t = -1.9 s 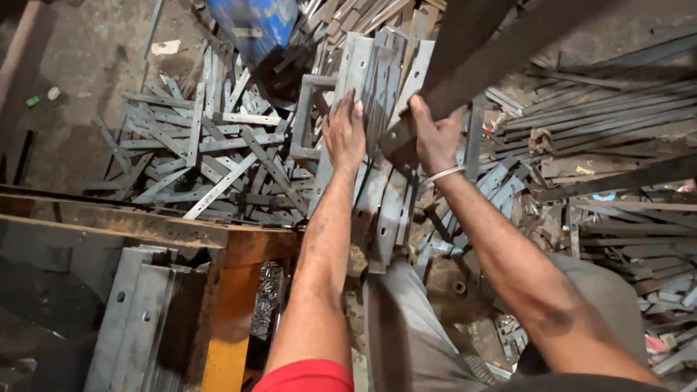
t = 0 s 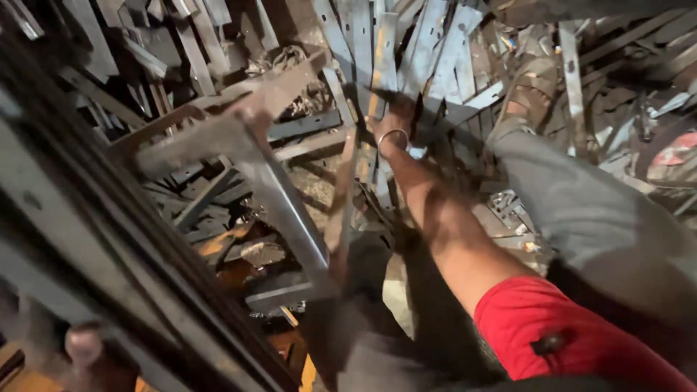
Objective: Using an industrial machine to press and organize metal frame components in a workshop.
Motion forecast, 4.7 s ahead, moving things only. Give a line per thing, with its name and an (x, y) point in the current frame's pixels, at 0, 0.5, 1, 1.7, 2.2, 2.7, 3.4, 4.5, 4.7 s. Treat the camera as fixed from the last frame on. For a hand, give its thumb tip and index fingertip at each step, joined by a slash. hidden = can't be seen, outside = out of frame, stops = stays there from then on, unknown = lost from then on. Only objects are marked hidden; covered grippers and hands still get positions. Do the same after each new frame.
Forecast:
stack of slotted steel strips: (109, 234) (93, 227) (70, 218) (126, 274) (141, 285) (153, 268) (150, 257) (139, 263) (146, 267)
bunch of rust-streaked steel strips: (383, 76) (385, 66) (401, 65) (497, 72) (209, 194) (231, 234) (222, 236) stops
right hand: (367, 118)/(395, 106) (357, 82)/(398, 65) (383, 80)/(412, 78) (465, 63)/(468, 59) (101, 173)/(134, 96) (146, 244)/(145, 178) (427, 153)/(421, 155) (401, 176)/(402, 175) (410, 161)/(415, 162)

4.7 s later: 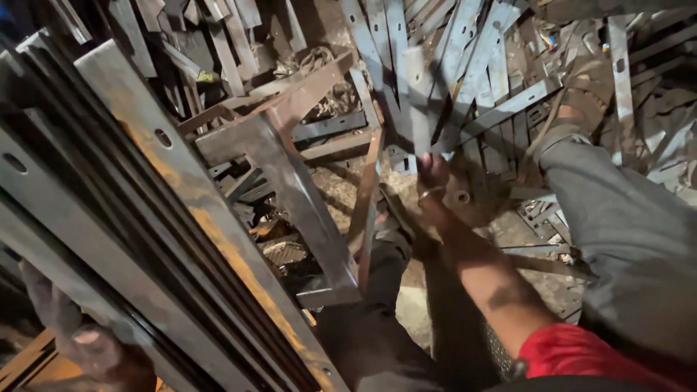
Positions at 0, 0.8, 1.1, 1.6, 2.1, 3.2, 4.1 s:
stack of slotted steel strips: (136, 240) (106, 236) (98, 235) (160, 228) (175, 235) (150, 235) hidden
bunch of grey steel strips: (387, 65) (389, 53) (389, 62) (427, 107) (473, 188) (190, 323) hidden
bunch of grey steel strips: (468, 71) (468, 71) (468, 71) (468, 71) (468, 71) (468, 71) (453, 71)
right hand: (422, 155)/(427, 156) (384, 86)/(406, 48) (375, 83)/(405, 56) (414, 108)/(432, 87) (452, 119)/(467, 59) (189, 244)/(235, 172) (470, 109)/(473, 113)

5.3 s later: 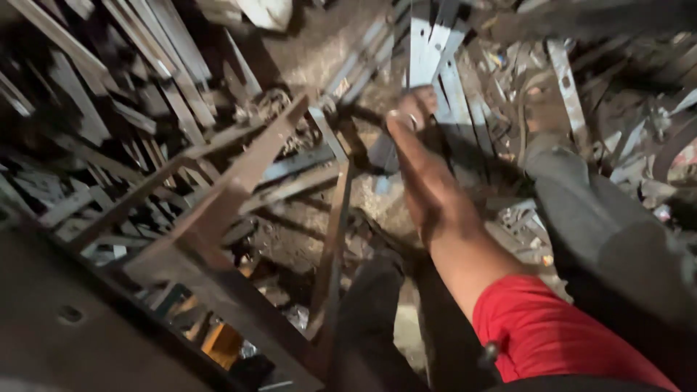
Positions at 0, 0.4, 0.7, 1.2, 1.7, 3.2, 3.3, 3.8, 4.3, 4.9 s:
stack of slotted steel strips: hidden hidden hidden (137, 363) outside (174, 361) (174, 366) outside (160, 382) (162, 388)
bunch of grey steel strips: (419, 82) (421, 79) (421, 83) (424, 139) (439, 239) outside outside outside outside hidden
right hand: (419, 104)/(429, 101) (402, 92)/(434, 88) (402, 98)/(428, 95) (407, 140)/(410, 140) (410, 224)/(410, 219) (306, 364)/(322, 314) (297, 368)/(321, 314) outside/(243, 352) (245, 371)/(254, 308) (130, 377)/(156, 304)

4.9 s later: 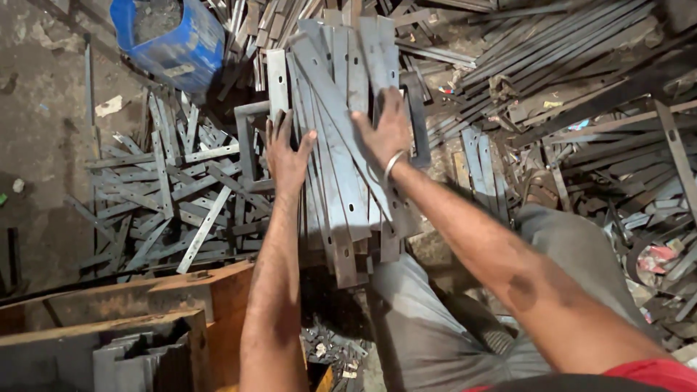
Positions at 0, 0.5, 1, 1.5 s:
right hand: (352, 117)/(386, 88) (373, 108)/(394, 108) (379, 105)/(397, 96) (368, 168)/(387, 140)

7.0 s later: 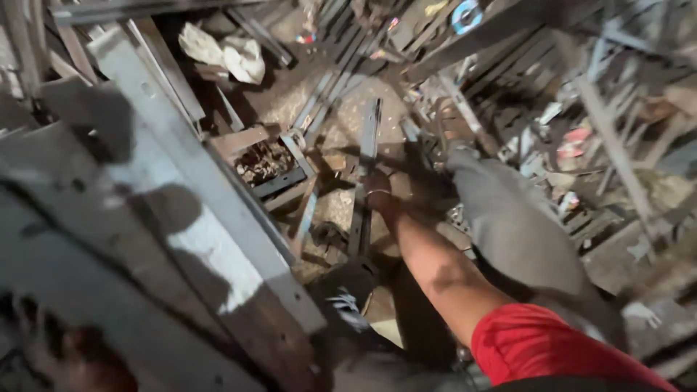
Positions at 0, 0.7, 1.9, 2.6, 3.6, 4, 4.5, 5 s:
stack of slotted steel strips: (131, 250) (146, 278) (166, 275) (186, 259) (143, 241) (142, 260) (138, 291) (133, 284)
small bunch of pale steel strips: (365, 180) (362, 231) (183, 242) hidden hidden hidden hidden hidden
left hand: (75, 350)/(48, 330) (65, 345)/(43, 309) (201, 345)/(122, 347) outside outside outside outside outside
right hand: (363, 182)/(363, 177) (345, 227)/(345, 210) (189, 287)/(181, 233) (190, 248)/(176, 200) (183, 241)/(168, 196) (154, 238)/(155, 178) outside outside/(146, 384)

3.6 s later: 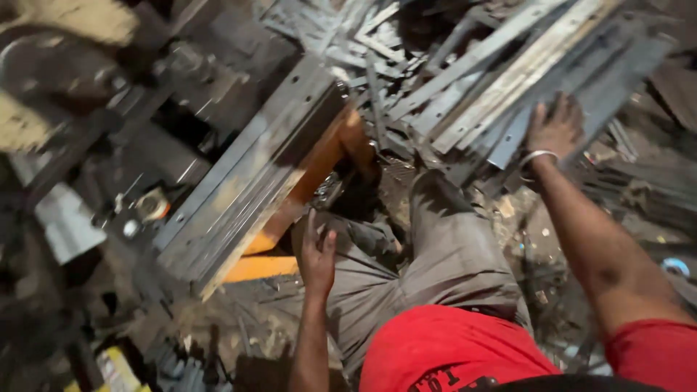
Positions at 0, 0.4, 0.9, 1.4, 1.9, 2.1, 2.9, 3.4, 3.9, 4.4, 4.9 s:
stack of slotted steel strips: (528, 87) (509, 90) (532, 88) (521, 86) (512, 84) (512, 84) (512, 84) (512, 84) (512, 84) (512, 84) (517, 99)
left hand: (333, 233)/(313, 211) (266, 266)/(237, 251) (229, 263)/(205, 246) (235, 296)/(214, 280) (219, 319)/(199, 306) (223, 317)/(202, 307) (204, 310)/(182, 299) (207, 283)/(182, 270) (205, 302)/(181, 285) (382, 172)/(374, 140) (477, 140)/(450, 97)
right hand: (536, 107)/(564, 93) (541, 91)/(581, 83) (408, 122)/(401, 90) (391, 136)/(391, 114) (395, 116)/(390, 80) (431, 107)/(438, 85) (435, 105)/(444, 97) (439, 106)/(446, 95) (440, 100)/(449, 92) (496, 103)/(511, 81) (573, 153)/(548, 162)

